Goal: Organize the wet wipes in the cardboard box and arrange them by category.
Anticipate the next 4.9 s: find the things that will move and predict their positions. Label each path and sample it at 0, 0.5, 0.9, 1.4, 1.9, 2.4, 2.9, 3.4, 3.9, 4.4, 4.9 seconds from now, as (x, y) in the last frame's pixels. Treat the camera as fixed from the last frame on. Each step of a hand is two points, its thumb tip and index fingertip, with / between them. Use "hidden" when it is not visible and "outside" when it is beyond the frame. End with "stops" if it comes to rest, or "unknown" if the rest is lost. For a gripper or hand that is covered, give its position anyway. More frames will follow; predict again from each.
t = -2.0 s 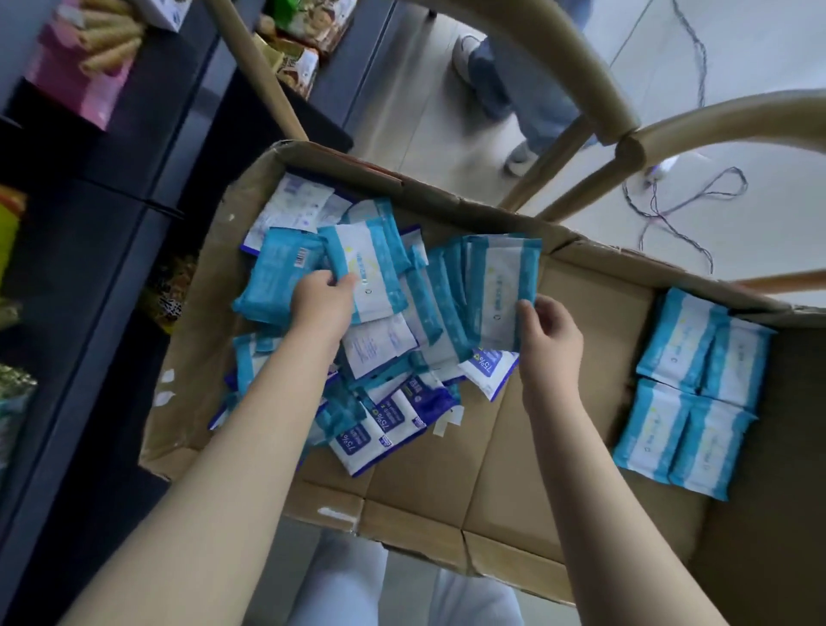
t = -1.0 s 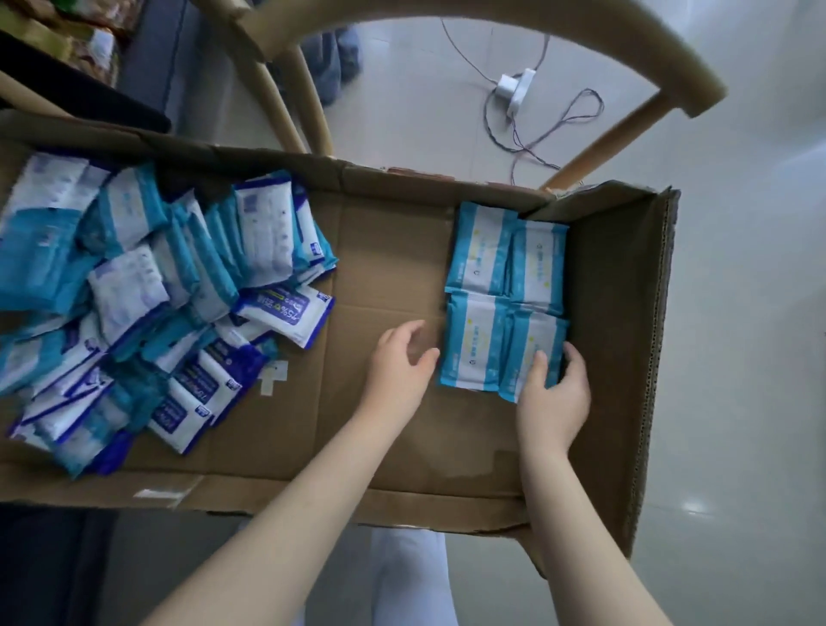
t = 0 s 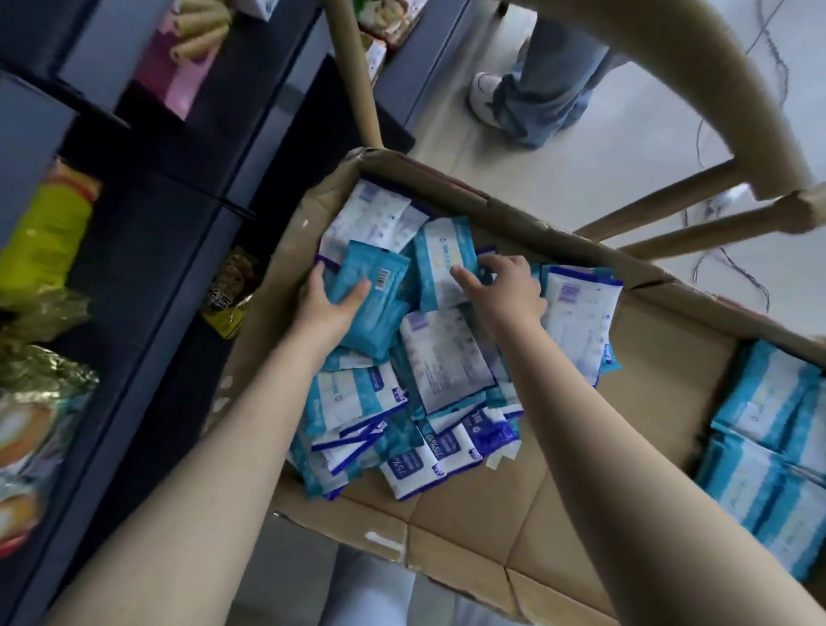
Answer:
teal wet wipes pack: (369, 297) (412, 367) (480, 388) (743, 503) (736, 498) stops
teal wet wipes pack: (447, 262) (485, 325) (597, 410) (805, 538) (812, 540) stops
teal wet wipes pack: hidden (416, 276) (416, 276) (416, 276) (416, 276) (416, 276) (420, 272) (471, 375) (600, 494) (600, 544) (637, 557)
teal wet wipes pack: hidden hidden hidden hidden hidden (544, 400) (549, 401) (583, 445) (655, 531) (686, 573) (663, 590)
left hand: (371, 276)/(323, 259) (409, 356)/(384, 337) (478, 390)/(458, 386) (728, 500)/(735, 486) (683, 468)/(679, 449) (422, 302)/(393, 295) (420, 266)/(389, 271) (461, 386)/(457, 374) (586, 497)/(592, 483) (595, 547)/(585, 527) (621, 549)/(619, 537)
right hand: (455, 260)/(473, 257) (501, 339)/(514, 347) (620, 434)/(637, 445) outside (820, 545)/outside (569, 370)/(569, 365) (572, 383)/(569, 401) (599, 429)/(604, 434) (681, 537)/(676, 536) (700, 578)/(707, 570) (672, 587)/(674, 579)

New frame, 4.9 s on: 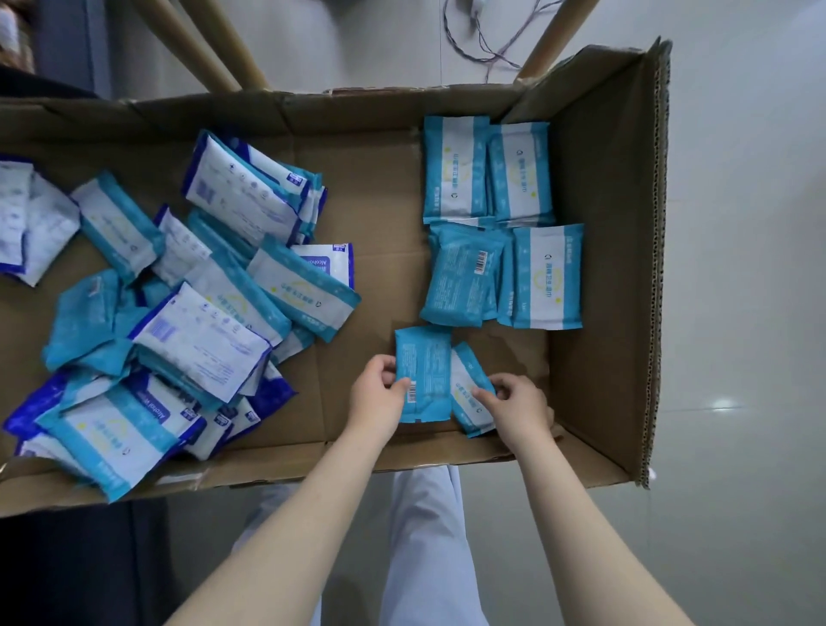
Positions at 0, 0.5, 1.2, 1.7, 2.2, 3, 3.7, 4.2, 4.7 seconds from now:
teal wet wipes pack: (423, 374) (468, 370) (452, 347) (452, 347) (452, 347) hidden hidden hidden hidden
teal wet wipes pack: (471, 390) (521, 376) (489, 358) (489, 358) (489, 358) hidden hidden hidden hidden
teal wet wipes pack: (117, 225) (117, 225) (117, 225) (118, 235) (294, 284) (535, 376) (512, 361) stops
teal wet wipes pack: (83, 318) (83, 318) (105, 305) (110, 338) (114, 309) (475, 376) (390, 358) stops
white and purple wipes pack: (13, 214) (13, 214) (13, 214) (13, 214) (13, 214) outside outside outside outside
white and purple wipes pack: (49, 227) (49, 227) (49, 227) (49, 227) (49, 227) (49, 227) (49, 227) (48, 223) (90, 188)
left hand: (402, 374)/(401, 365) (436, 365)/(433, 338) (99, 277)/(70, 277) (106, 319)/(96, 327) (92, 302)/(79, 278) (449, 368)/(440, 351) (24, 234)/outside (19, 220)/outside outside
right hand: (471, 383)/(484, 376) (526, 364)/(547, 354) (107, 216)/(135, 196) (116, 231)/(141, 231) (311, 291)/(308, 276) (552, 380)/(570, 365) (79, 186)/(114, 163) (60, 235)/(70, 234) (90, 168)/(152, 150)

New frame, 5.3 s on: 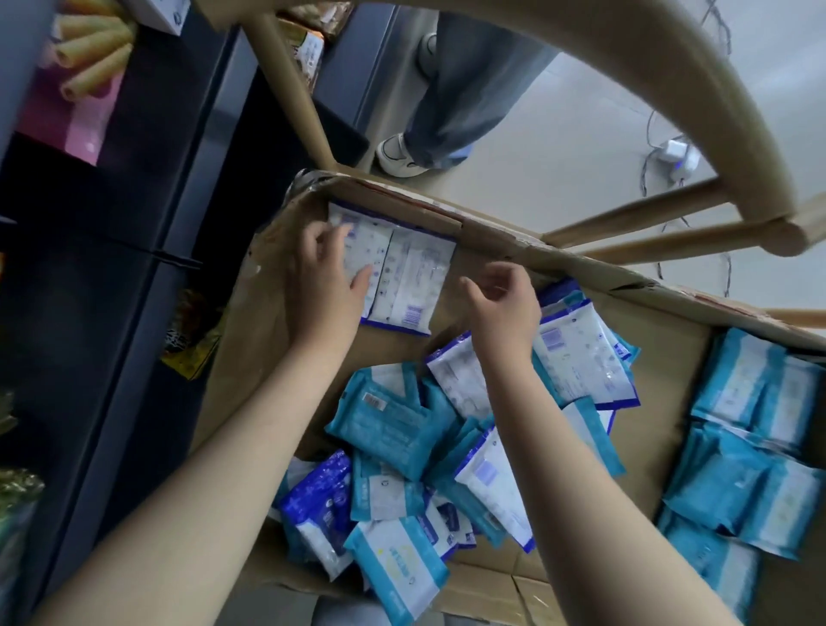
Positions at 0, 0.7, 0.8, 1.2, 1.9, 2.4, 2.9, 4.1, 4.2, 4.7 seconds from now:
white and purple wipes pack: (359, 258) (390, 293) (390, 293) (390, 293) hidden hidden hidden hidden hidden hidden
white and purple wipes pack: (461, 376) (490, 369) (489, 366) (373, 302) (351, 257) stops
white and purple wipes pack: (585, 355) (586, 355) (595, 356) (493, 345) (419, 282) stops
teal wet wipes pack: (383, 423) (383, 423) (383, 423) (383, 423) (383, 423) (399, 428) (438, 440) (694, 574) stops
teal wet wipes pack: hidden hidden hidden (595, 364) (595, 364) (565, 361) (647, 400) (752, 581) (744, 587) (744, 587)
teal wet wipes pack: (391, 381) (391, 381) (391, 381) (391, 381) (391, 381) (391, 381) (391, 381) (391, 381) (391, 381) (389, 404)
left hand: (368, 268)/(349, 229) (482, 375)/(463, 360) (478, 369)/(461, 355) (358, 301)/(342, 290) (347, 321)/(330, 305) (385, 414)/(353, 395) (401, 428)/(381, 403) (658, 575)/(658, 563) (630, 565)/(632, 555) (406, 424)/(356, 402)
right hand: (465, 276)/(484, 267) (599, 355)/(616, 344) (615, 356)/(627, 347) (513, 339)/(520, 331) (499, 300)/(521, 285) (577, 366)/(587, 356) (673, 413)/(680, 406) (758, 606)/(781, 596) (717, 586)/(731, 564) (514, 498)/(534, 456)

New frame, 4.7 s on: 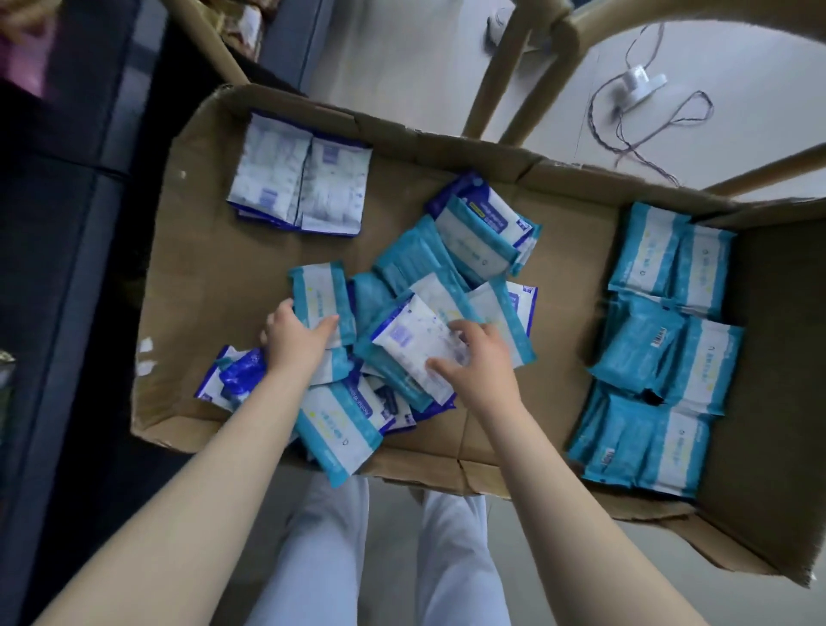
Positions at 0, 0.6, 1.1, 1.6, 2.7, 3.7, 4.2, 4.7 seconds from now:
teal wet wipes pack: (501, 320) (501, 320) (501, 320) (501, 320) (492, 316) (681, 450) (691, 459) (690, 464)
teal wet wipes pack: (320, 301) (283, 297) (234, 257) (552, 398) (633, 440) (633, 440) hidden hidden
white and purple wipes pack: (419, 346) (400, 272) (337, 186) stops
teal wet wipes pack: hidden hidden hidden hidden hidden (598, 417) (642, 442) (643, 439)
left hand: (334, 313)/(292, 303) (273, 292)/(272, 286) (220, 267)/(230, 253) (531, 410)/(537, 385) (401, 340)/(344, 342) (583, 391)/(599, 383) (631, 404)/(612, 379) (441, 328)/(425, 314)
right hand: (427, 359)/(448, 327) (417, 283)/(416, 276) (372, 198)/(387, 194) (658, 455)/(669, 442) (493, 325)/(515, 308) (712, 446)/(713, 435) (716, 460)/(721, 447) (577, 366)/(588, 346)

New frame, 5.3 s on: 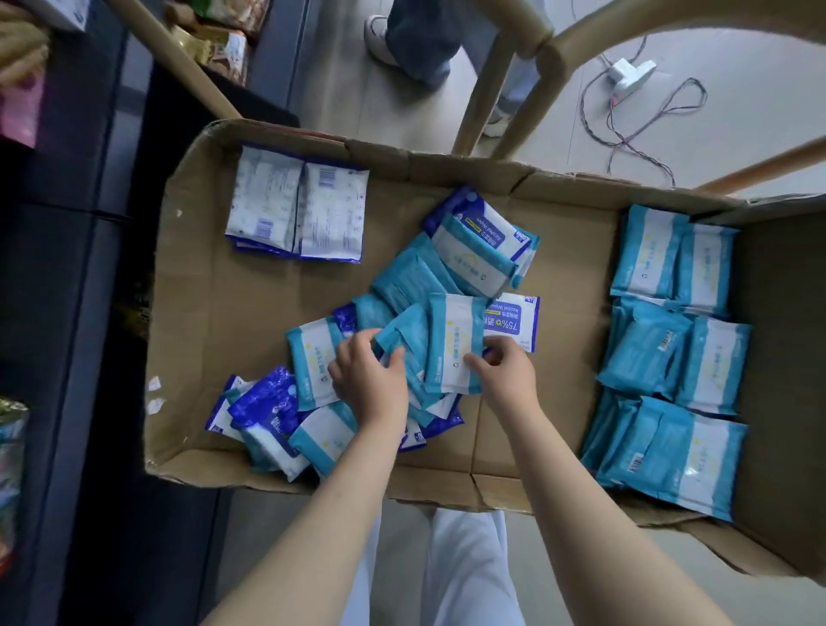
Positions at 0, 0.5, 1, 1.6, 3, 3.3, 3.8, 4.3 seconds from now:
teal wet wipes pack: (407, 348) (475, 334) (658, 347) stops
teal wet wipes pack: (454, 343) (560, 338) (709, 365) (730, 358) (720, 369) stops
teal wet wipes pack: (413, 275) (413, 275) (413, 275) (413, 275) (372, 304) (259, 306) (180, 292) (382, 327)
white and purple wipes pack: (508, 320) (508, 320) (508, 320) (508, 320) (510, 350) (393, 269) (275, 205) (266, 200)
left hand: (396, 346)/(375, 335) (448, 310)/(448, 303) (661, 314)/(653, 308) (629, 348)/(616, 314) (355, 304)/(355, 298) (229, 294)/(239, 286) (136, 277)/(150, 266) (363, 328)/(366, 307)
right hand: (467, 353)/(478, 344) (580, 357)/(587, 346) (755, 378)/(751, 364) (722, 372)/(741, 354) (520, 359)/(522, 351) (403, 285)/(408, 277) (278, 209)/(294, 203) (565, 341)/(576, 333)

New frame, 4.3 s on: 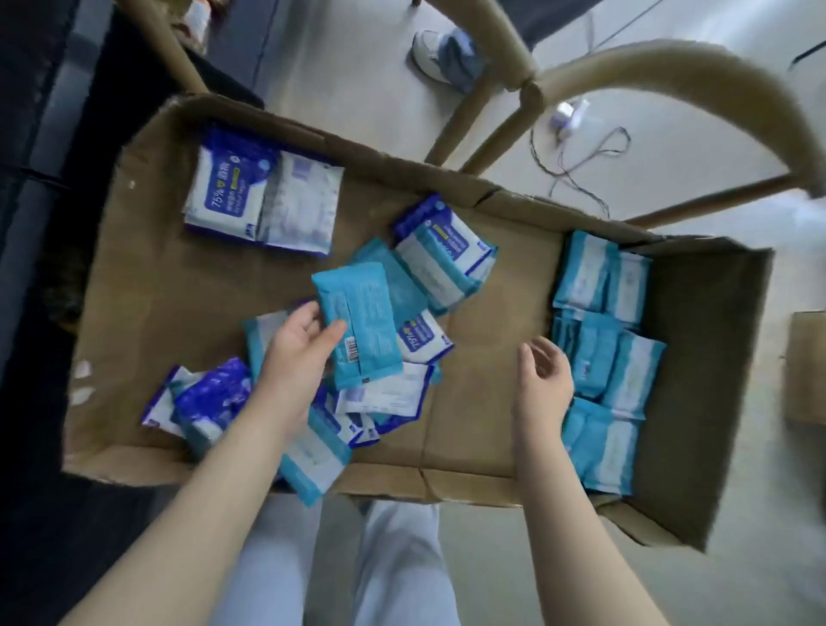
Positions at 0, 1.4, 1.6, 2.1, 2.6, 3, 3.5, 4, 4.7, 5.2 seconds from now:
teal wet wipes pack: (357, 324) (620, 456) (625, 461) stops
white and purple wipes pack: (385, 391) (385, 391) (385, 391) (397, 391) (338, 337) (233, 187) (233, 179) stops
white and purple wipes pack: (422, 336) (422, 336) (422, 336) (422, 339) (456, 325) (326, 203) (308, 202) stops
white and purple wipes pack: (216, 400) (216, 400) (216, 400) (216, 400) (216, 400) (216, 400) (216, 400) (220, 389) (268, 415) (232, 355)
teal wet wipes pack: (266, 339) (266, 339) (266, 339) (266, 339) (266, 339) (266, 339) (266, 339) (277, 355) (352, 369) (382, 363)
left hand: (341, 324)/(346, 304) (573, 450)/(555, 425) (526, 399)/(517, 380) (374, 391)/(383, 352) (303, 338)/(302, 329) (195, 210)/(198, 194) (246, 286)/(231, 283) (240, 395)/(215, 372) (269, 397)/(264, 392) (211, 330)/(193, 321)
right hand: (524, 348)/(532, 341) (635, 453)/(654, 441) (582, 415)/(596, 396) (424, 341)/(436, 325) (465, 342)/(466, 338) (336, 222)/(348, 222) (341, 280)/(351, 278) (280, 360)/(309, 340) (370, 374)/(380, 372) (399, 371)/(409, 367)

